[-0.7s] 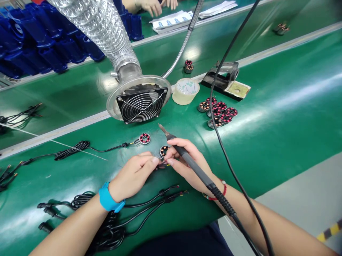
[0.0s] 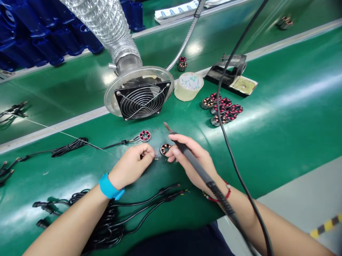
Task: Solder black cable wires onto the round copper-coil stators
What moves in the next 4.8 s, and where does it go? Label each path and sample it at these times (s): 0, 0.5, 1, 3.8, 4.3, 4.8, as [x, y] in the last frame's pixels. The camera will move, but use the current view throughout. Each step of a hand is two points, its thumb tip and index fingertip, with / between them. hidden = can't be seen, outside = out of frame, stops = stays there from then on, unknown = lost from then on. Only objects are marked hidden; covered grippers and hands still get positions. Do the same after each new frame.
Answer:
soldering iron: [193, 161] [219, 162] [212, 163] [163, 148] [161, 152] [170, 157]
coiled black cable: [81, 197] [85, 193] [87, 190] hidden hidden hidden
right hand: [173, 152]/[169, 139] [184, 155]/[185, 152] [180, 158]/[181, 154] [157, 160]/[150, 137] [157, 157]/[148, 138] [160, 155]/[151, 140]

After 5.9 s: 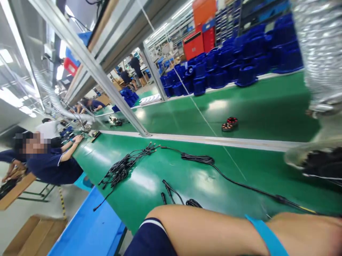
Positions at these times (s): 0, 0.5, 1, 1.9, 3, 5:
coiled black cable: hidden hidden [192, 203] [197, 202] [197, 203] [202, 213]

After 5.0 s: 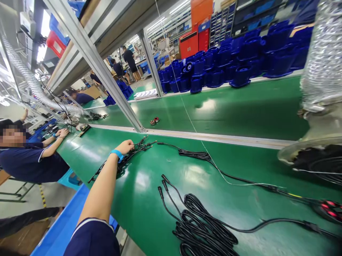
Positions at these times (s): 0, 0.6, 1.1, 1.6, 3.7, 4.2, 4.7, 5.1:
coiled black cable: [200, 210] [200, 210] [200, 210] [200, 210] [200, 210] [200, 210] [200, 210] [220, 223]
coiled black cable: [200, 229] [200, 229] [200, 229] [186, 215] hidden hidden hidden hidden
coiled black cable: [200, 247] [200, 247] [200, 247] [182, 230] hidden hidden hidden hidden
left hand: [137, 146]/[136, 145] [138, 147]/[137, 147] [183, 168]/[184, 165] outside [98, 139]/[98, 138] [184, 158]/[189, 163] [264, 177]/[263, 181] [317, 202]/[302, 205]

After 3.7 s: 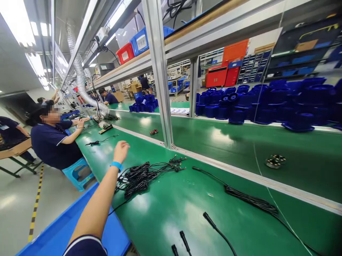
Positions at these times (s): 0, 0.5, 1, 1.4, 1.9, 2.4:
left hand: [131, 141]/[130, 140] [264, 205]/[269, 213] outside outside unknown

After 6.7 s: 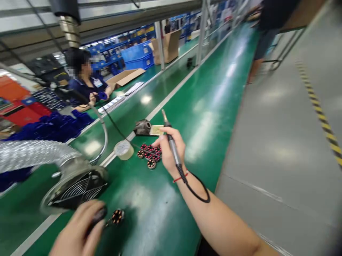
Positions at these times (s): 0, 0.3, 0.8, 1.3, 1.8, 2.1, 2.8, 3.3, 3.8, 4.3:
soldering iron: [173, 146] [167, 146] [160, 162] [127, 230] [112, 247] [113, 244] [111, 243] [113, 241] [119, 238] [115, 239]
round copper-coil stator: [118, 217] [118, 217] [118, 217] [118, 217] [116, 225] [117, 225] [114, 226] [114, 225] [119, 224] [116, 229]
right hand: [160, 137]/[157, 131] [156, 139]/[155, 133] [146, 152]/[144, 147] [114, 223]/[106, 218] [109, 242]/[95, 241] [109, 240]/[95, 238] [108, 241]/[93, 237] [108, 239]/[94, 234] [115, 234]/[99, 234] [110, 239]/[95, 229]

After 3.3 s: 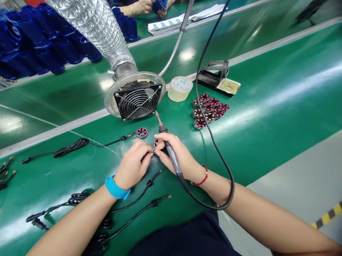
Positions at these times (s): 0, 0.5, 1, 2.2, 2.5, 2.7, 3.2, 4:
soldering iron: [171, 153] [171, 154] [171, 152] [207, 175] [208, 174] [205, 171] [207, 175] [205, 174]
coiled black cable: [80, 198] [85, 195] [86, 195] [98, 184] [98, 184] [99, 184] [97, 186] [95, 187]
right hand: [161, 150]/[155, 139] [162, 150]/[152, 142] [161, 150]/[153, 137] [178, 169]/[184, 162] [180, 167]/[185, 159] [179, 165]/[182, 158] [178, 169]/[183, 162] [178, 165]/[178, 156]

